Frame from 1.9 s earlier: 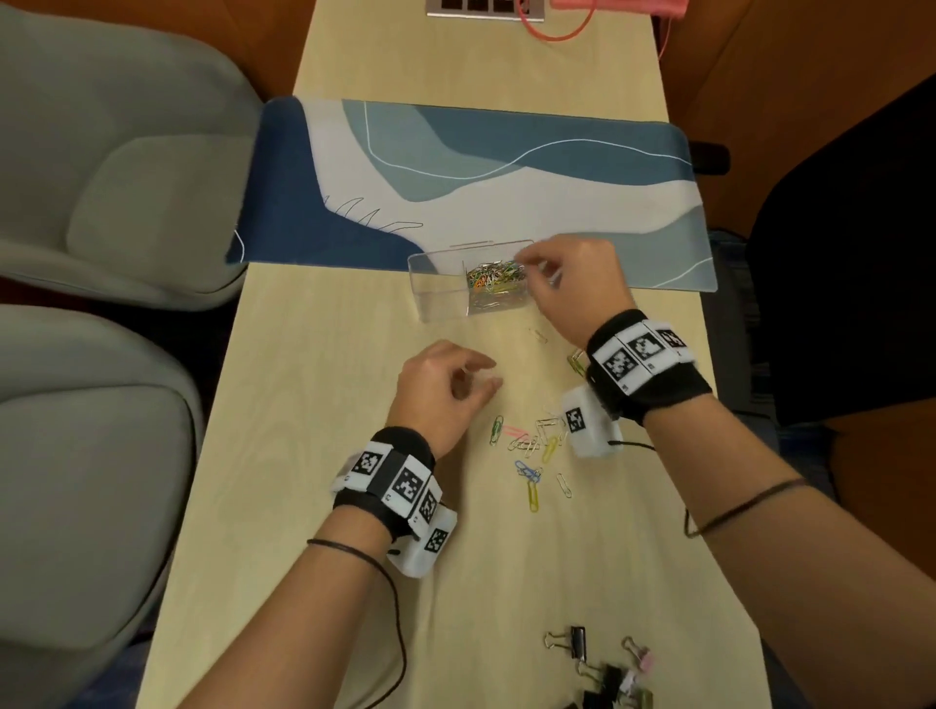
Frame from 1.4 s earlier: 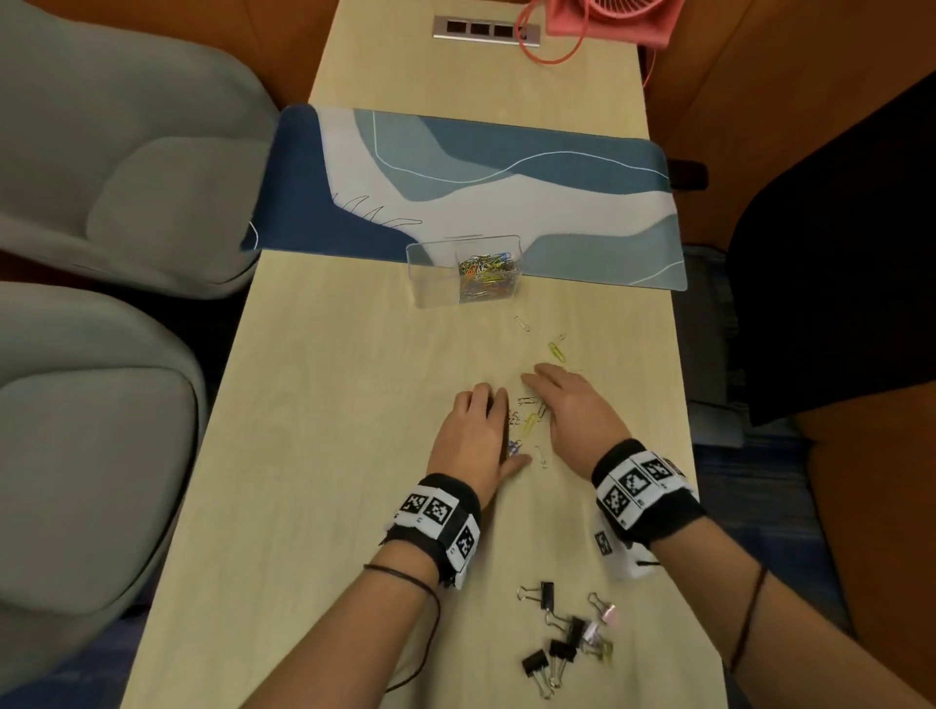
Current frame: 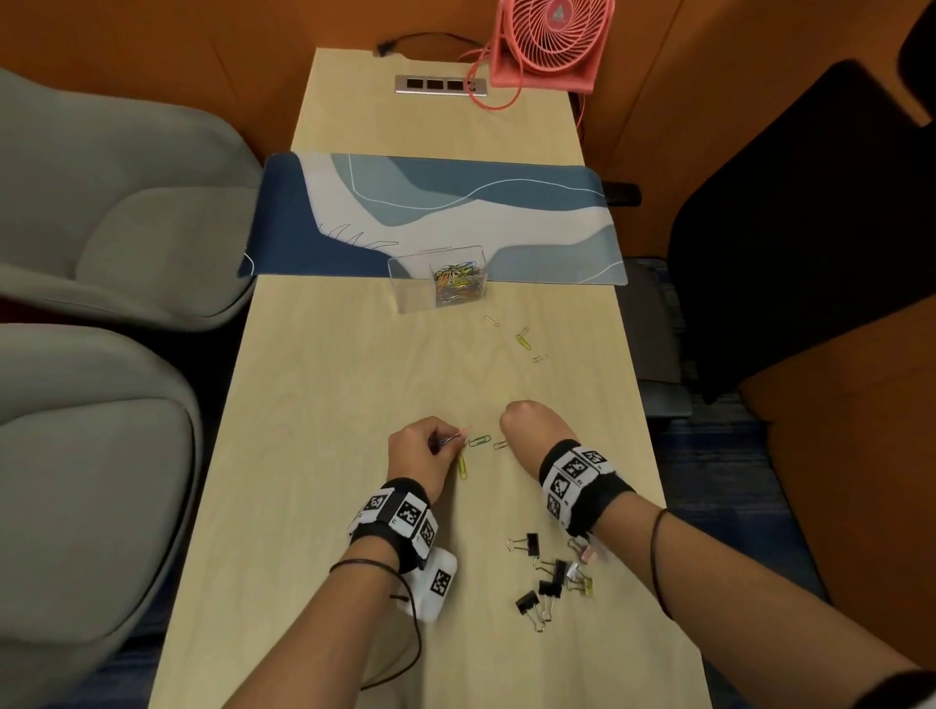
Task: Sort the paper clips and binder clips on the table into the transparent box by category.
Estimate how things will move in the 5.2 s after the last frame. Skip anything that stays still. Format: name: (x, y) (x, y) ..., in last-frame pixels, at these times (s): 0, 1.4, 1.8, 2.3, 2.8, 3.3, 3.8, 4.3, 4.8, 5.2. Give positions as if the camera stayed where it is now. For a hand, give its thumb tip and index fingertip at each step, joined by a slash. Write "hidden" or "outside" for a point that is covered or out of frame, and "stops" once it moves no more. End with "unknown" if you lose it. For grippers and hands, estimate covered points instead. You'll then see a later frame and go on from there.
bunch of colored paper clips: (450, 439) (456, 255) (450, 258) (445, 263) hidden hidden hidden hidden hidden hidden
bunch of yellow and silver paper clips: hidden (515, 219) (475, 223) (459, 260) hidden hidden hidden hidden hidden hidden
left hand: (464, 438)/(460, 441) (456, 256)/(456, 254) (455, 262)/(451, 256) (440, 270)/(439, 264) (458, 441)/(452, 399) (475, 466)/(472, 447) (464, 450)/(468, 451) (473, 449)/(469, 448) (499, 457)/(504, 443) (508, 446)/(505, 446)
right hand: (523, 426)/(514, 431) (516, 231)/(519, 225) (482, 242)/(479, 232) (471, 265)/(451, 260) (524, 393)/(512, 384) (530, 468)/(506, 449) (531, 464)/(513, 461) (527, 434)/(511, 438) (543, 413)/(542, 399) (548, 420)/(535, 399)

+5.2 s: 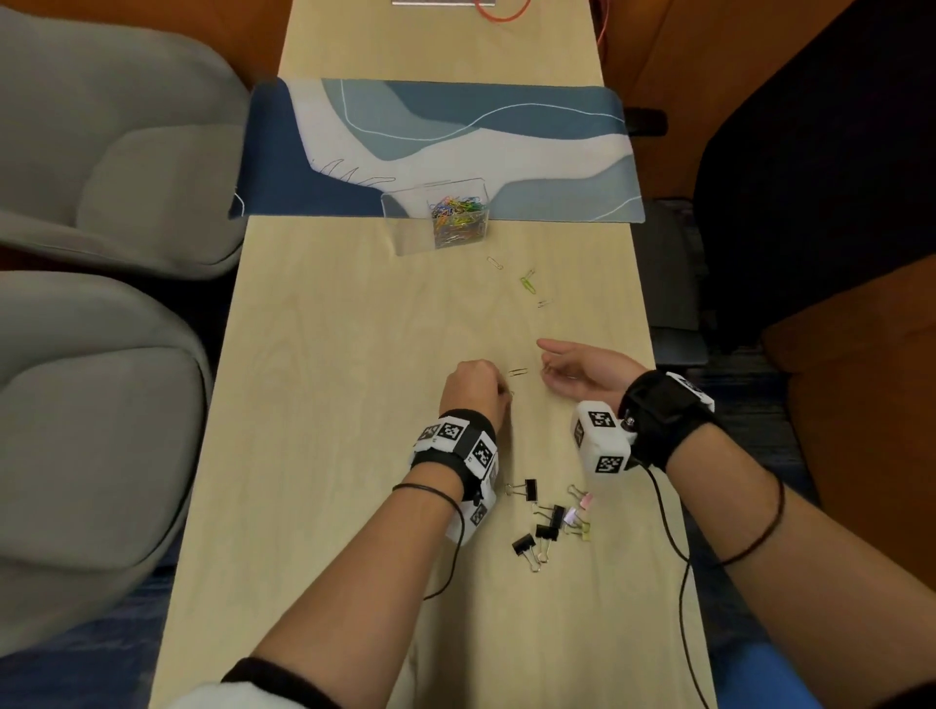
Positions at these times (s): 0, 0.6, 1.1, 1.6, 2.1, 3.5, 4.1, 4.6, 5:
yellow paper clip: (528, 284) (528, 284) hidden hidden hidden (520, 287) (496, 300) (455, 293) (429, 298)
left hand: (508, 393)/(506, 393) (458, 367)/(460, 373) (443, 255)/(442, 260) (464, 194)/(462, 193) (433, 187)/(433, 189) (509, 295)/(509, 291) (481, 299)/(505, 296) (446, 296)/(467, 276) (431, 299)/(429, 297)
right hand: (550, 366)/(537, 345) (516, 371)/(519, 368) (507, 294)/(510, 304) (480, 167)/(482, 175) (441, 177)/(440, 178) (555, 324)/(539, 317) (544, 316)/(547, 314) (514, 300)/(512, 300) (462, 322)/(475, 320)

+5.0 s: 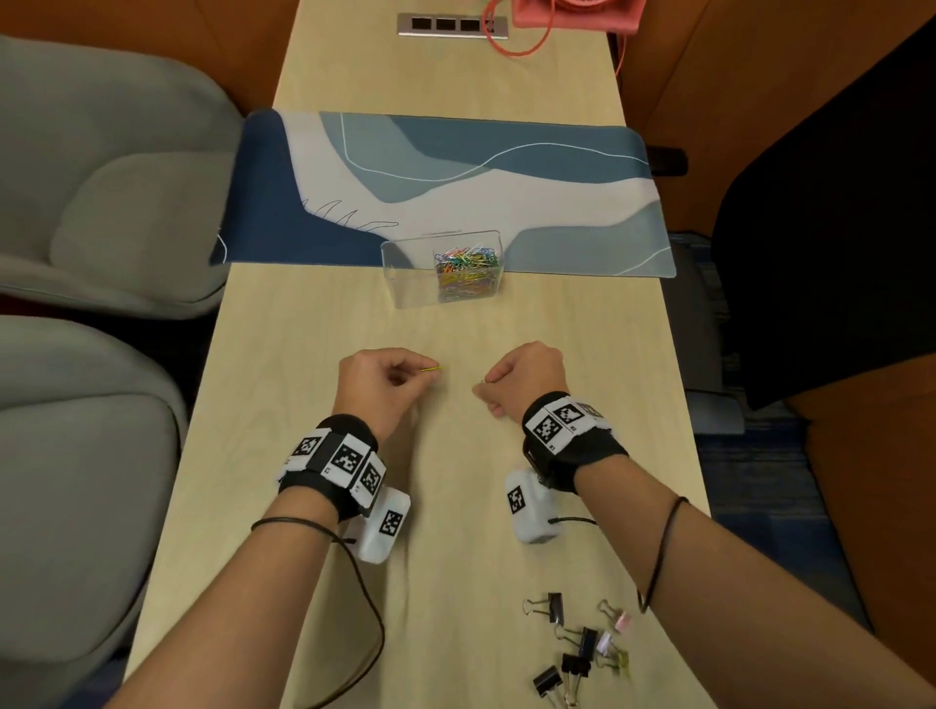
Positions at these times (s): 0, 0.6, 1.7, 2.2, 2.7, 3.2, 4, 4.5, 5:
black binder clip: (547, 680) (547, 680) (547, 680) (547, 680) (547, 680) (553, 665) (526, 649) (477, 537) (385, 244)
purple binder clip: (604, 642) (604, 642) (604, 642) (604, 642) (604, 642) (602, 656) (609, 646) (604, 498) (517, 222)
yellow paper clip: (436, 368) (445, 311) hidden hidden hidden hidden hidden hidden hidden
left hand: (439, 371)/(436, 368) (448, 314)/(438, 311) (467, 256)/(452, 256) (493, 347)/(497, 338) (536, 642)/(576, 603) (556, 700)/(563, 649) (531, 670)/(521, 645) (471, 564)/(483, 563) (396, 250)/(386, 243)
right hand: (472, 392)/(488, 392) (502, 378)/(505, 384) (472, 239)/(478, 237) (528, 327)/(530, 336) (635, 670)/(599, 599) (609, 677)/(604, 651) (607, 667)/(613, 658) (610, 534)/(600, 511) (510, 236)/(514, 232)

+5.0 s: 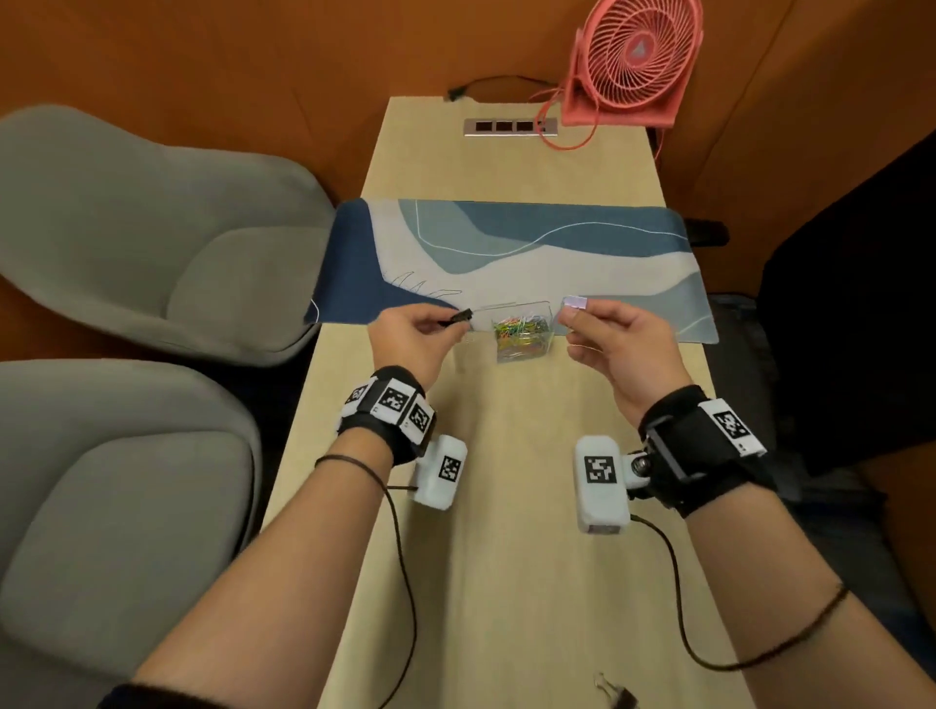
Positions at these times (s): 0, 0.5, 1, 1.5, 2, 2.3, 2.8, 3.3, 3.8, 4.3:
black binder clip: (623, 699) (623, 699) (623, 699) (623, 699) (625, 708) (596, 694) (496, 617) (462, 411) (461, 310) hidden
purple binder clip: (573, 303) (513, 308) hidden hidden hidden hidden hidden hidden hidden hidden
yellow binder clip: outside outside outside outside outside outside (609, 692) (574, 451) (532, 297) (497, 295)
left hand: (469, 321)/(460, 315) (474, 333)/(470, 318) (430, 345)/(437, 323) (475, 476)/(484, 465) outside/(644, 697) outside/(612, 693) (520, 632)/(527, 616) (465, 429)/(459, 403) (468, 318)/(463, 305) (471, 330)/(469, 326)
right hand: (568, 315)/(570, 310) (507, 320)/(517, 317) (470, 330)/(464, 322) (560, 475)/(555, 474) outside outside outside/(612, 704) (562, 474)/(571, 463) (523, 305)/(535, 306) (490, 300)/(504, 299)

